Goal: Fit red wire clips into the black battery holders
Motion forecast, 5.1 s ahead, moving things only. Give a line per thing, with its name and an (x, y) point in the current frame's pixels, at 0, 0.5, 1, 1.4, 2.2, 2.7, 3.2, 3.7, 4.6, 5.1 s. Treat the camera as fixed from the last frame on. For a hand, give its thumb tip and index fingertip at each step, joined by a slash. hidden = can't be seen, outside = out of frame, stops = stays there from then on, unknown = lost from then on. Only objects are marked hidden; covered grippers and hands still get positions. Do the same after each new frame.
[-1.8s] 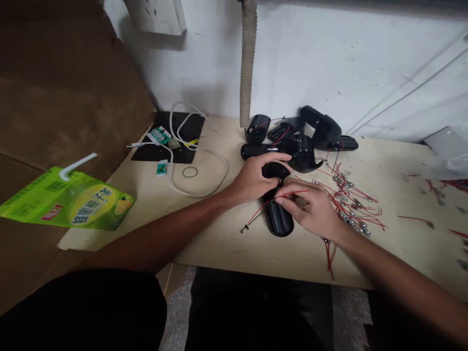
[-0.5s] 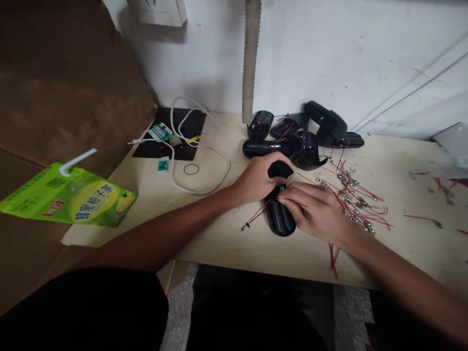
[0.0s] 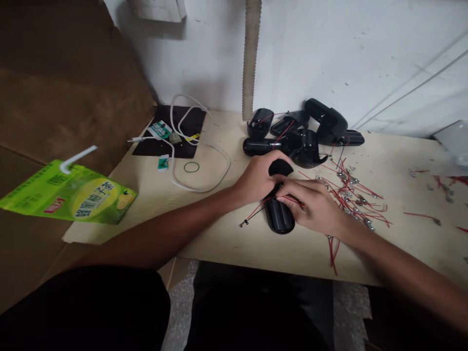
black battery holder: (279, 201) (280, 201) (281, 199) (280, 191) (282, 194) (284, 189) (287, 189) (287, 189) (326, 280) hidden
red wire clip: (288, 198) (288, 198) (290, 190) (276, 173) (284, 177) (278, 169) (281, 173) (285, 173) hidden hidden
left hand: (282, 176)/(291, 167) (281, 176)/(292, 168) (280, 174)/(290, 165) (277, 168)/(287, 157) (279, 169)/(292, 158) (287, 163)/(291, 150) (290, 163)/(295, 151) (292, 164)/(299, 154) (287, 160)/(284, 168) (280, 164)/(275, 173)
right hand: (286, 198)/(283, 205) (284, 196)/(282, 205) (279, 198)/(280, 198) (274, 189)/(289, 180) (272, 191)/(286, 172) (284, 183)/(281, 171) (277, 194)/(276, 190) (274, 194)/(274, 189) (343, 311)/(292, 284) (319, 167)/(315, 164)

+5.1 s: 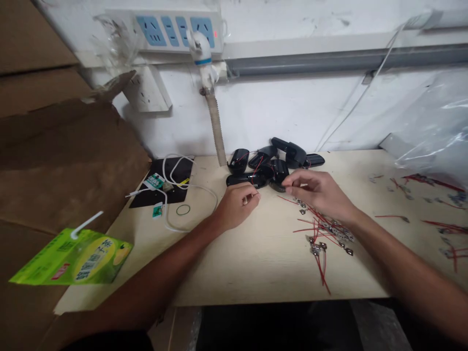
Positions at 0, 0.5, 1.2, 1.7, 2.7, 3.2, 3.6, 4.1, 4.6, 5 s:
black battery holder: (278, 175) (289, 161) (267, 208) (263, 218) (263, 217) (261, 219) (260, 219) (260, 221) (263, 225) (271, 227)
red wire clip: hidden hidden hidden (294, 204) (281, 201) (278, 201) (273, 202) (272, 195) (271, 207) (273, 212)
left hand: (258, 195)/(257, 204) (251, 196)/(256, 196) (262, 199)/(266, 193) (256, 200)/(255, 181) (259, 201)/(264, 190) (269, 206)/(267, 204) (267, 202)/(266, 209) (266, 197)/(269, 200) (264, 204)/(269, 210) (264, 209)/(262, 216)
right hand: (286, 194)/(284, 191) (302, 171)/(305, 175) (292, 192)/(289, 198) (304, 199)/(306, 203) (280, 203)/(283, 199) (277, 204)/(281, 204) (275, 205)/(279, 200) (281, 188)/(276, 190) (272, 206)/(271, 210) (268, 214)/(268, 218)

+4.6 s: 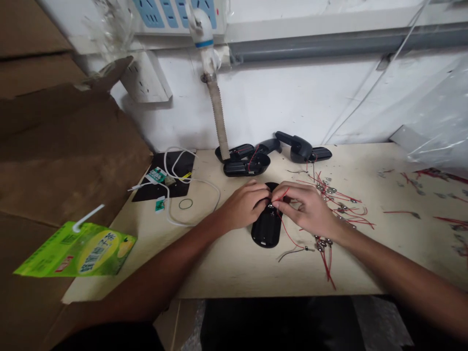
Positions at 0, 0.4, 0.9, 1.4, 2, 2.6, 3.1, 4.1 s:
red wire clip: (276, 202) (277, 207) (272, 212) (268, 212) hidden hidden (258, 200) (262, 198)
left hand: (268, 199)/(272, 205) (267, 203)/(265, 211) (263, 199)/(270, 199) (260, 199)/(275, 189) (256, 198)/(274, 190) (254, 198)/(272, 189) (246, 195)/(270, 176) (246, 191)/(272, 177)
right hand: (276, 201)/(275, 204) (272, 209)/(272, 213) (270, 212)/(270, 215) (266, 215)/(266, 220) (268, 218)/(263, 227) (262, 216)/(262, 226) (258, 210)/(268, 192) (260, 205)/(265, 191)

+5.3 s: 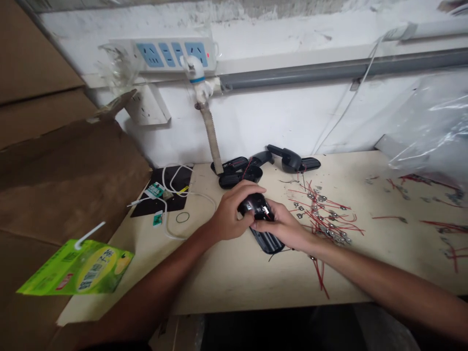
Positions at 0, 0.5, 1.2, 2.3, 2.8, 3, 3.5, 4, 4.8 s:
black battery holder: (263, 223) (280, 276) (307, 319) hidden hidden hidden hidden hidden hidden
black battery holder: (241, 176) (244, 178) (248, 181) (251, 182) (259, 202) (262, 201) (273, 209) stops
red wire clip: (260, 210) (271, 261) hidden hidden hidden hidden hidden hidden hidden
red wire clip: hidden hidden hidden (300, 193) (297, 184) (284, 189) (277, 200) stops
left hand: (251, 206)/(265, 193) (242, 186)/(246, 184) (244, 196)/(247, 195) (245, 198)/(251, 200) (247, 206)/(261, 200) (248, 209)/(262, 201) (260, 214)/(266, 210) (263, 215)/(266, 213) (265, 217)/(267, 215)
right hand: (251, 226)/(251, 214) (291, 301)/(268, 273) outside/(307, 320) (301, 198)/(306, 202) (297, 186)/(295, 188) (284, 193)/(287, 193) (271, 205)/(275, 205) stops

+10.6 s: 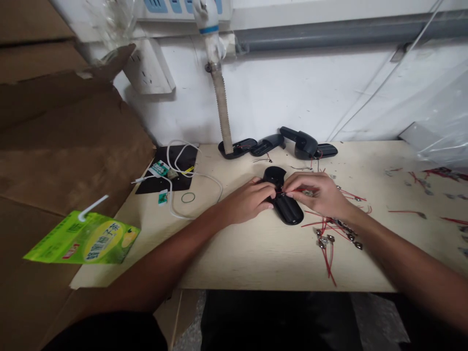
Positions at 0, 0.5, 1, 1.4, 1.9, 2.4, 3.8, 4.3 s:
black battery holder: (283, 197) (279, 188) stops
red wire clip: (287, 189) (283, 268) (283, 264) (292, 223) (284, 272) (284, 272) (286, 245) hidden
right hand: (287, 194)/(288, 197) (292, 277)/(287, 287) (296, 273)/(284, 276) (303, 230)/(291, 235) (297, 283)/(285, 283) (299, 280)/(279, 275) (305, 245)/(287, 247) (280, 185)/(278, 191)

